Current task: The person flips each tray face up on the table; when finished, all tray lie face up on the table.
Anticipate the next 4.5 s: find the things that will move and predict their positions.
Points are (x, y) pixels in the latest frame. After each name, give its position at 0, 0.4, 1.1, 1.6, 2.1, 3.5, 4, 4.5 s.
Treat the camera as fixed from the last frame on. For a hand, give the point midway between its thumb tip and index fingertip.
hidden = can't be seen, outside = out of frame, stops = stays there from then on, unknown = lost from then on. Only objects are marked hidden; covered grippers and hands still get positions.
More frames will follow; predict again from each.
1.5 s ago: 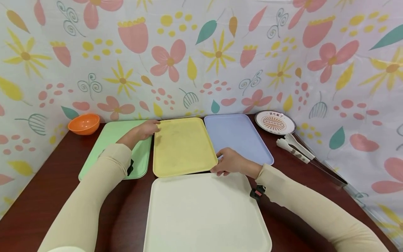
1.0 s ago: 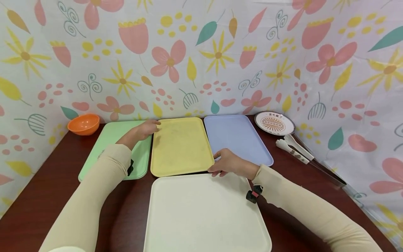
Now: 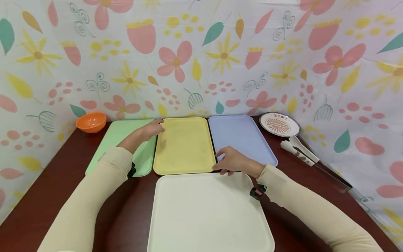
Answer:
left hand: (170, 125) (158, 127) (117, 150) (101, 159) (103, 163) (102, 166) (100, 168) (100, 170)
right hand: (220, 161) (208, 147) (179, 131) (160, 127) (156, 123) (156, 125) (154, 123) (155, 119)

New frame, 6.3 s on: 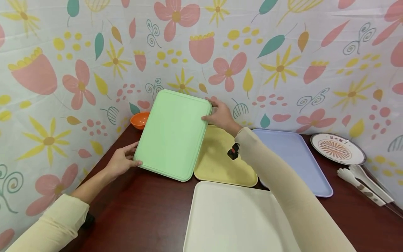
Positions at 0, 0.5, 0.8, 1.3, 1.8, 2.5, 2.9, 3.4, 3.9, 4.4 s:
green tray: (173, 134) (172, 133) (171, 137) (170, 134) (172, 134) (172, 133) (169, 128) (171, 123) (173, 124) (175, 123)
left hand: (147, 152) (148, 152) (145, 154) (144, 153) (147, 150) (148, 144) (144, 141) (143, 136) (143, 131) (143, 130)
right hand: (211, 108) (208, 104) (207, 107) (205, 106) (205, 104) (207, 105) (207, 106) (215, 111) (218, 115) (219, 115)

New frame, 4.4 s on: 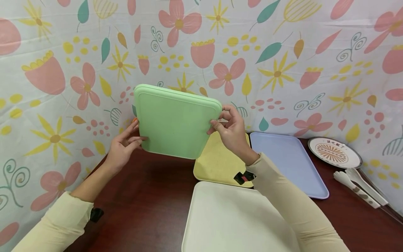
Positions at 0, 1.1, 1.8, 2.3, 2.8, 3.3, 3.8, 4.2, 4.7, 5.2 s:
green tray: (176, 123) (179, 127) (181, 134) (180, 133) (177, 138) (172, 147) (168, 152) (168, 150) (170, 148) (171, 148)
left hand: (145, 129) (149, 126) (153, 131) (156, 137) (154, 135) (152, 143) (151, 146) (153, 147) (158, 145) (159, 146)
right hand: (219, 116) (221, 122) (226, 132) (227, 134) (216, 147) (207, 161) (199, 166) (195, 165) (194, 162) (193, 158)

